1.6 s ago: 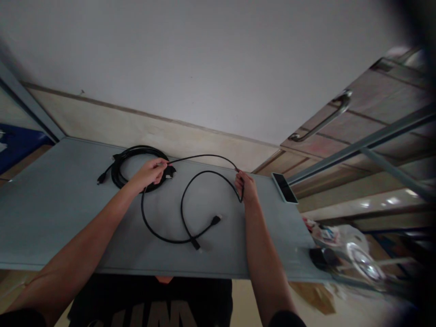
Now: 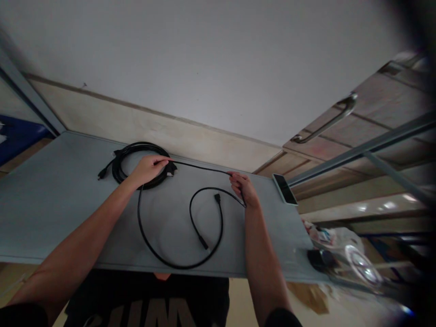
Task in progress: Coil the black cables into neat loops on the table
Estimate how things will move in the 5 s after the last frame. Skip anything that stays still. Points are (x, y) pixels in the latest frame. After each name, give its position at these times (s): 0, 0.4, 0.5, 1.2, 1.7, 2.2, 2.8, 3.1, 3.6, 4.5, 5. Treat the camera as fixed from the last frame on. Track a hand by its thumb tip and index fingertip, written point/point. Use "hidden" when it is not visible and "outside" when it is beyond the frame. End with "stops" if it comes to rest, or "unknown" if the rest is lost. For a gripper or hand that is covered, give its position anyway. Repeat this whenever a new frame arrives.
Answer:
thin black HDMI cable: (191, 211) (204, 210) (201, 201) (192, 209) (192, 207) (193, 184) (193, 182) (197, 181) (188, 183) (196, 195) (192, 186)
left hand: (169, 161)/(173, 161) (157, 155)/(161, 154) unknown
right hand: (233, 175)/(228, 173) (249, 176)/(245, 173) (247, 177)/(244, 176) (223, 176)/(220, 175) (230, 178)/(226, 175) (251, 176)/(250, 174) (249, 180)/(246, 179) (259, 183)/(255, 181) (225, 189)/(221, 190) (218, 190)/(213, 190) (204, 184)/(206, 185)

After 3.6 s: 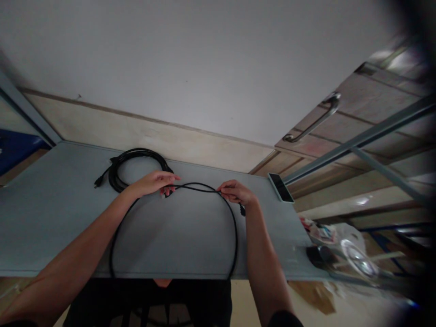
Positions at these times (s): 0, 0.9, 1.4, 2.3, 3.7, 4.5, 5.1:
thin black HDMI cable: (184, 186) (193, 197) (188, 189) (186, 199) (197, 196) (195, 193) (198, 202)
left hand: (176, 180)/(181, 181) (188, 199)/(190, 200) (184, 185)/(183, 188) (185, 186)/(180, 173) (173, 172)/(171, 177) (182, 185)/(182, 182) (189, 193)/(192, 188)
right hand: (221, 190)/(217, 191) (214, 192)/(209, 192) (201, 187)/(203, 188) (216, 185)/(211, 186) (249, 179)/(251, 182) (210, 181)/(210, 167) (220, 178)/(219, 175)

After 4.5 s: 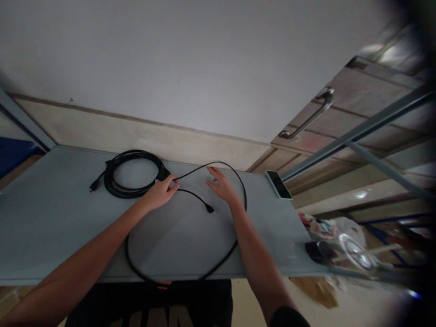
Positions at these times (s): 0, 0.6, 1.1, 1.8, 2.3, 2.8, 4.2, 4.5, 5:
thin black HDMI cable: (193, 193) (196, 202) (193, 177) (195, 195) (204, 186) (213, 203) (202, 213) (202, 224) (191, 189)
left hand: (179, 186)/(179, 183) (186, 194)/(189, 189) (172, 174)/(174, 181) (183, 195)/(185, 198) (176, 179)/(177, 183) (173, 173)/(174, 175) (176, 175)/(174, 186) (182, 182)/(182, 191) (187, 193)/(186, 201)
right hand: (208, 181)/(207, 166) (218, 177)/(217, 174) (213, 176)/(208, 173) (214, 193)/(210, 194) (250, 166)/(247, 166) (215, 185)/(210, 184) (206, 181)/(201, 180) (202, 179)/(198, 185) (191, 193)/(187, 184)

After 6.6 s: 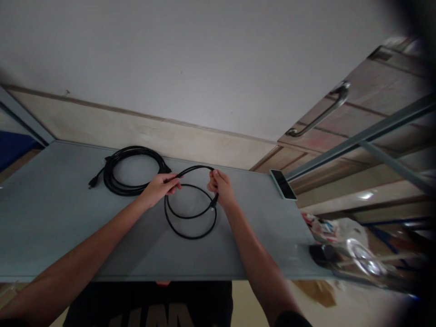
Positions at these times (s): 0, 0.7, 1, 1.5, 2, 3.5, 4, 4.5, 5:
thin black HDMI cable: (193, 186) (193, 183) (192, 179) (193, 183) (209, 176) (185, 174) (182, 248) (184, 251) (192, 217)
left hand: (182, 179)/(185, 180) (181, 178)/(181, 182) (174, 170)/(173, 175) (182, 177)/(184, 183) (193, 196)/(197, 193) (176, 173)/(178, 178) (184, 192)/(188, 186) (186, 182)/(182, 173) (182, 176)/(184, 182)
right hand: (213, 170)/(211, 177) (213, 170)/(211, 167) (212, 171)/(203, 174) (216, 169)/(213, 175) (236, 165)/(230, 171) (205, 172)/(197, 182) (180, 202)/(177, 198) (184, 196)/(179, 194) (208, 173)/(206, 175)

